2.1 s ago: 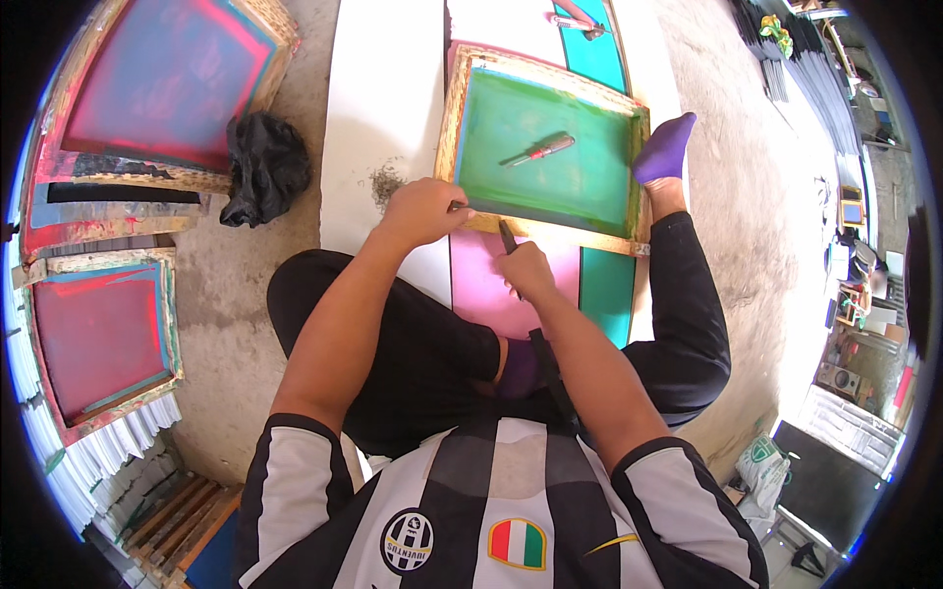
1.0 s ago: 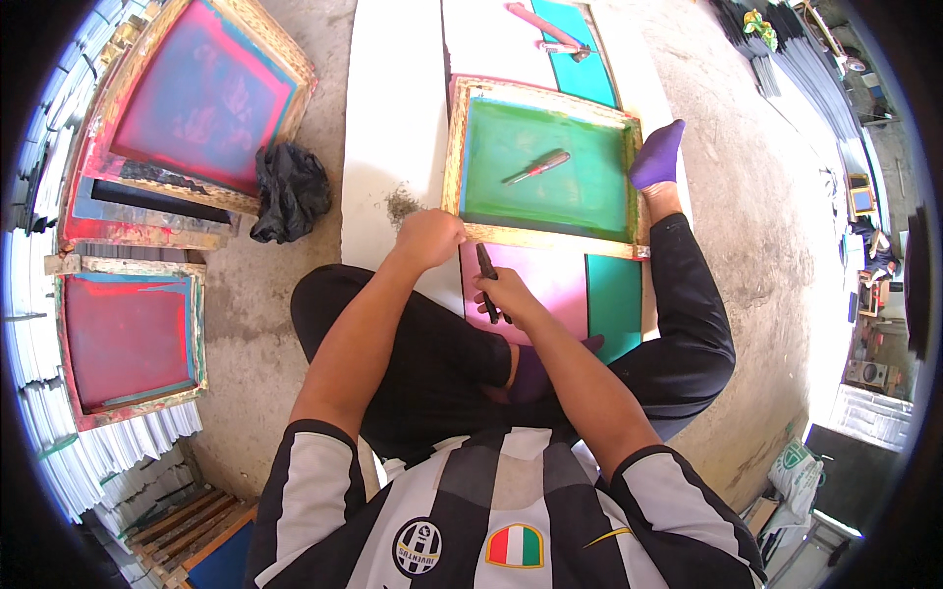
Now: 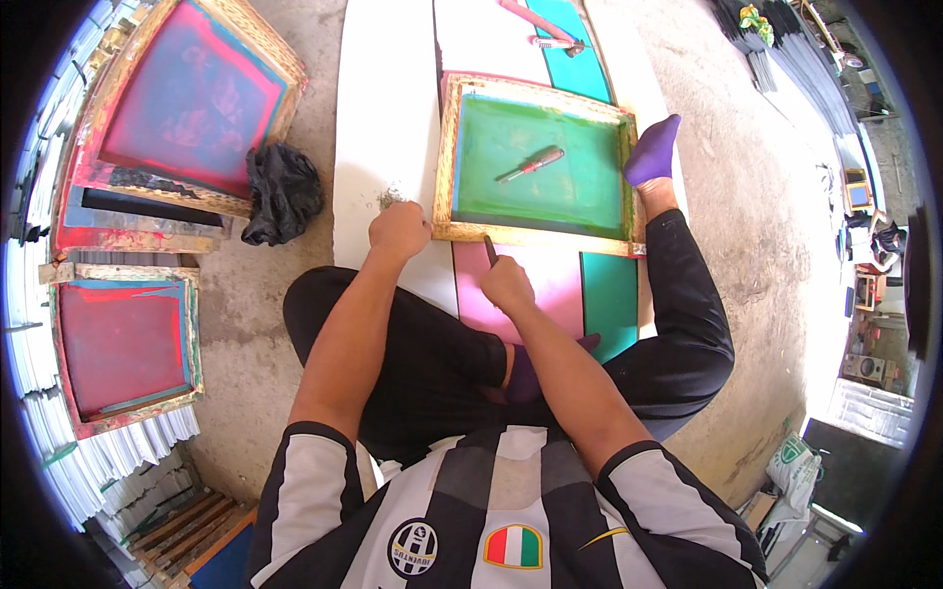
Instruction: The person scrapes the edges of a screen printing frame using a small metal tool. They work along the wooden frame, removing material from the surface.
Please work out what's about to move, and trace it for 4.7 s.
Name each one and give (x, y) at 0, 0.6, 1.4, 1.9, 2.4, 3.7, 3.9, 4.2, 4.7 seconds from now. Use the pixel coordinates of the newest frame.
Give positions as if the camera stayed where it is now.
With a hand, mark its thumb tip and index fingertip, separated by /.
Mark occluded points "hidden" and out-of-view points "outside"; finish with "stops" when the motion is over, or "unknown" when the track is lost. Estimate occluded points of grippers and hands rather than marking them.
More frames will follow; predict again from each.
left hand: (425, 227)/(417, 226) (420, 227)/(421, 226) (422, 226)/(415, 225) (417, 228)/(395, 222) (439, 228)/(425, 232) (398, 217)/(392, 217) (397, 218)/(391, 216) (402, 220)/(392, 216) (431, 221)/(425, 223)
right hand: (491, 275)/(494, 271) (477, 279)/(476, 280) (467, 268)/(469, 278) (484, 269)/(482, 281) stops

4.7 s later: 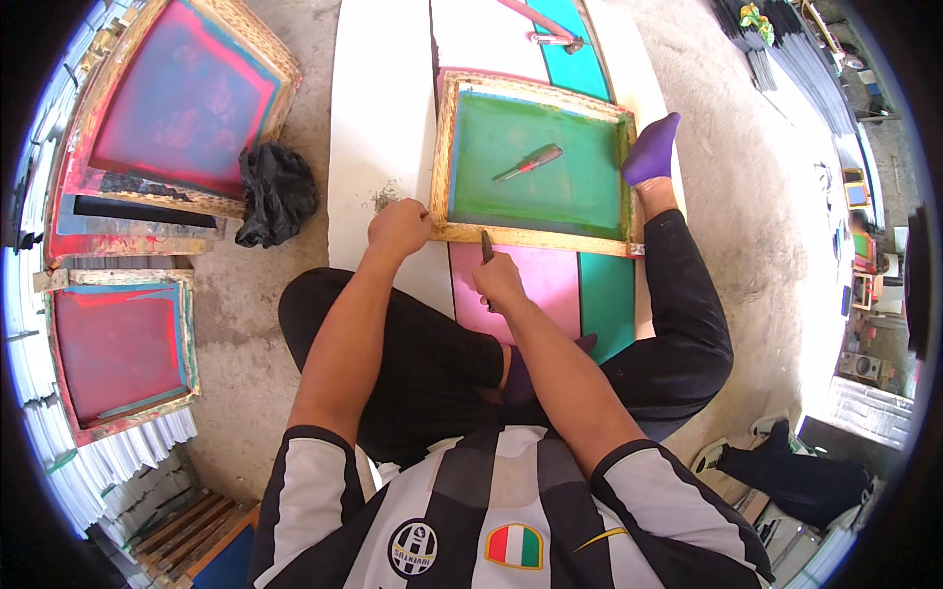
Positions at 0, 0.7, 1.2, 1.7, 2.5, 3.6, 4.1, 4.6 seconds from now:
dark metal pliers: (489, 264) (466, 270) (494, 264) (494, 261) (479, 269) (497, 259) (495, 261) (469, 271)
left hand: (427, 220)/(421, 222) (450, 242)/(449, 236) (406, 224)/(390, 223) (418, 224)/(402, 223) (449, 236)/(446, 226) (404, 222)/(389, 220) (420, 215)/(399, 220) (453, 245)/(451, 236)
right hand: (485, 272)/(483, 277) (456, 284)/(454, 281) (480, 262)/(481, 270) (482, 260)/(483, 270) (471, 282)/(471, 282) (483, 256)/(486, 266) (490, 268)/(486, 275) (461, 281)/(461, 286)

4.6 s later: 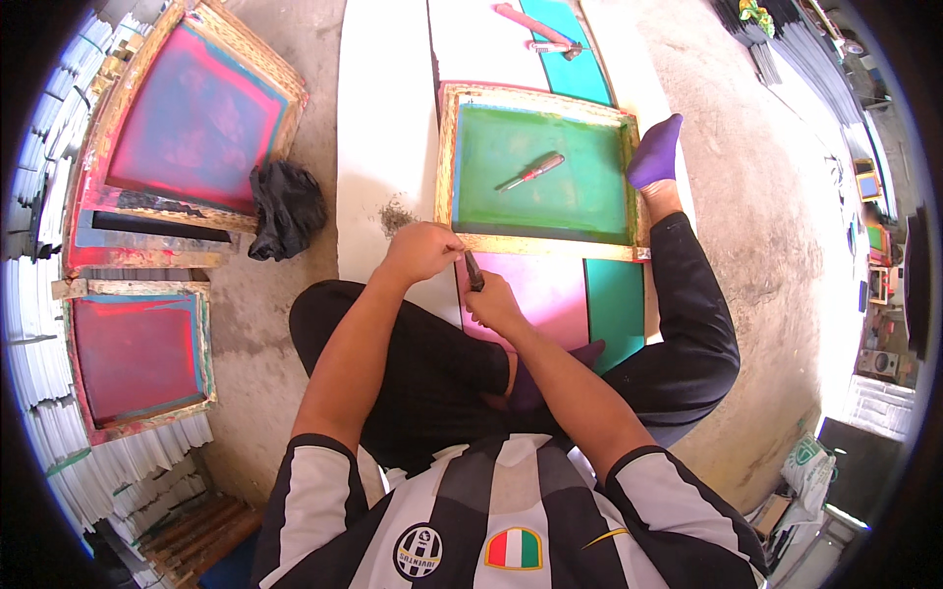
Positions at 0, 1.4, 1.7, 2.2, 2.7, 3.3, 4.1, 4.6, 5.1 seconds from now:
dark metal pliers: (477, 281) (514, 287) (514, 289) (491, 283) (485, 278) (484, 278) (466, 278) (492, 277) (492, 273)
left hand: (459, 255)/(458, 247) (488, 237)/(483, 233) (490, 234)/(485, 232) (409, 215)/(393, 218) (428, 228)/(410, 228) (441, 234)/(425, 236) (447, 250)/(445, 245) (415, 236)/(397, 234) (430, 236)/(413, 236)
right hand: (469, 291)/(469, 296) (503, 291)/(495, 284) (501, 293)/(494, 286) (479, 287)/(479, 292) (477, 284)/(477, 294) (477, 282)/(474, 288) (451, 284)/(453, 288) (478, 273)/(481, 286) (481, 275)/(482, 283)

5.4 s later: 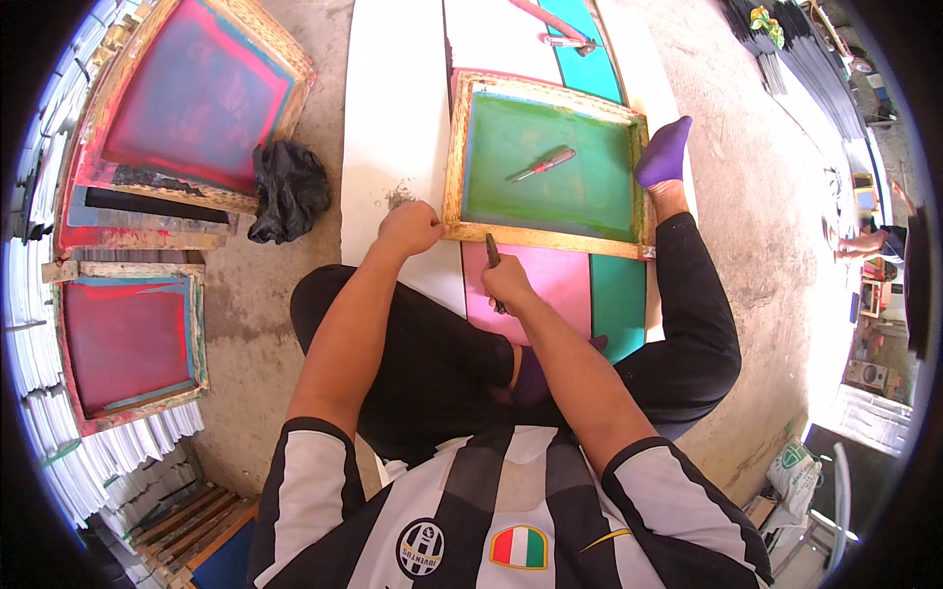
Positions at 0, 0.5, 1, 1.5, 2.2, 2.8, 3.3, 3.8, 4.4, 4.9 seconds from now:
dark metal pliers: (495, 267) (472, 268) (495, 265) (501, 258) (496, 264) (481, 265) (499, 258) (500, 257) (496, 256) (465, 267)
left hand: (444, 229)/(431, 232) (454, 236)/(455, 230) (428, 226)/(416, 222) (433, 223)/(413, 220) (446, 230)/(434, 227) (430, 225)/(425, 222) (411, 222)/(403, 218) (405, 221)/(404, 217) (418, 220)/(407, 217) (448, 240)/(449, 233)
right hand: (488, 270)/(487, 276) (459, 283)/(458, 276) (481, 261)/(482, 270) (486, 255)/(488, 263) (481, 274)/(483, 271) (465, 266)/(466, 271) (485, 260)/(487, 273) (494, 266)/(492, 271) (485, 265)/(485, 268) (452, 279)/(453, 281)

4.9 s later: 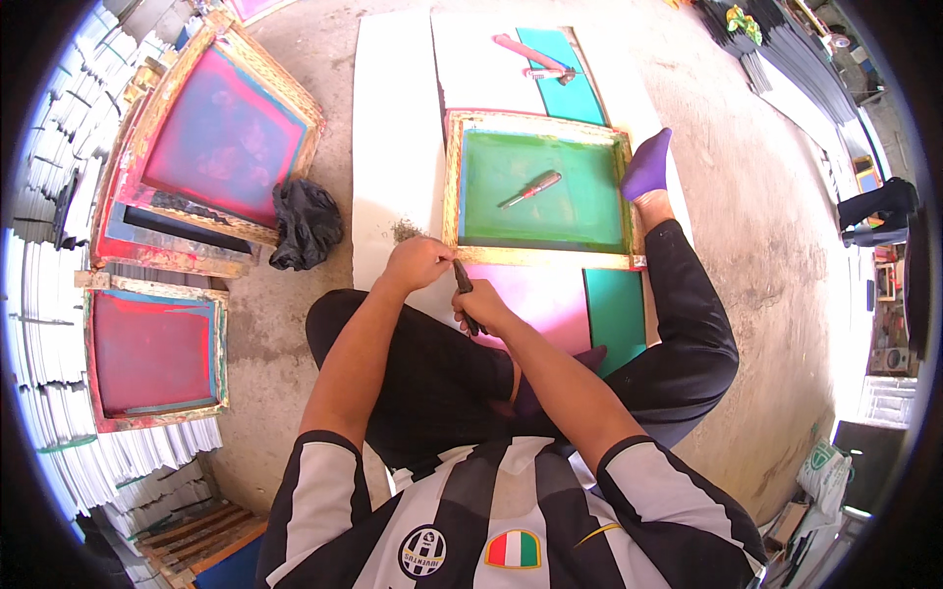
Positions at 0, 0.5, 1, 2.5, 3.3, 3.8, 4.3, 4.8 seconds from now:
dark metal pliers: (466, 290) (485, 293) (486, 289) (480, 288) (492, 286) (485, 288) (466, 293) (466, 289)
left hand: (449, 266)/(449, 260) (423, 254)/(420, 253) (420, 252)/(417, 250) (431, 238)/(420, 241) (433, 233)/(416, 244) (438, 242)/(433, 242) (449, 264)/(447, 259) (448, 252)/(446, 251)
right hand: (454, 302)/(456, 304) (470, 291)/(473, 303) (475, 296)/(475, 299) (462, 284)/(465, 295) (479, 291)/(480, 299) (465, 293)/(472, 302) (453, 307)/(449, 302) (451, 296)/(449, 298)

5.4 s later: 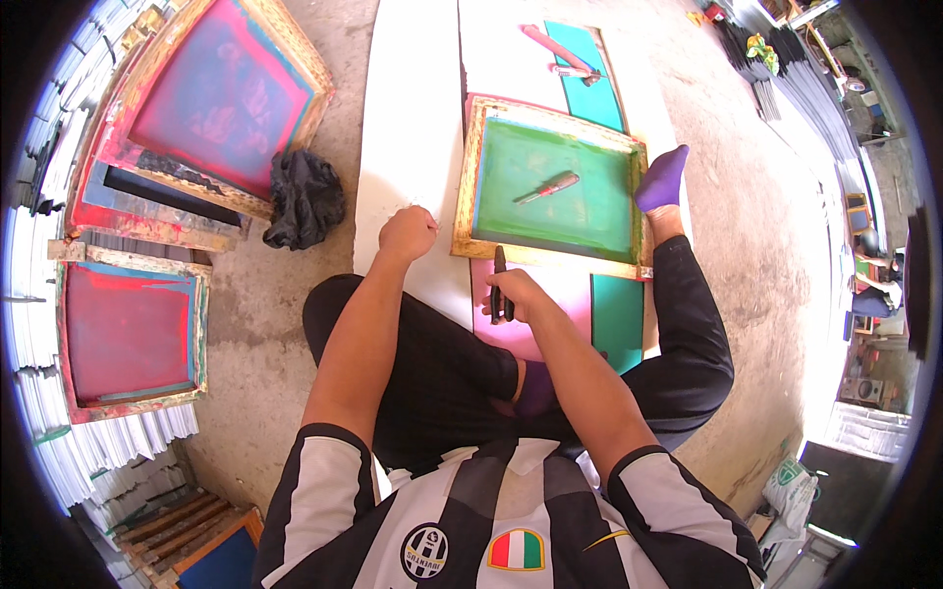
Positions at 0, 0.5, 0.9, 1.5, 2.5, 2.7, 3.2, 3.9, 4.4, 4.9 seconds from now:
dark metal pliers: (501, 278) (502, 276) (500, 281) (474, 283) (483, 285) (484, 285) (481, 286) (476, 286) (489, 283) (487, 283)
left hand: (432, 231)/(431, 228) (418, 226)/(412, 226) (415, 233)/(409, 229) (458, 254)/(459, 249) (430, 236)/(425, 234) (431, 236)/(420, 234) (433, 232)/(413, 235) (438, 244)/(432, 241) (431, 242)/(422, 239) (434, 241)/(419, 234)
right hand: (486, 279)/(488, 289) (489, 280)/(490, 287) (492, 290)/(490, 293) (459, 293)/(459, 295) (466, 277)/(472, 290) (474, 291)/(476, 296) (466, 301)/(469, 298) (460, 281)/(461, 294) (474, 277)/(475, 293) (479, 291)/(478, 296)

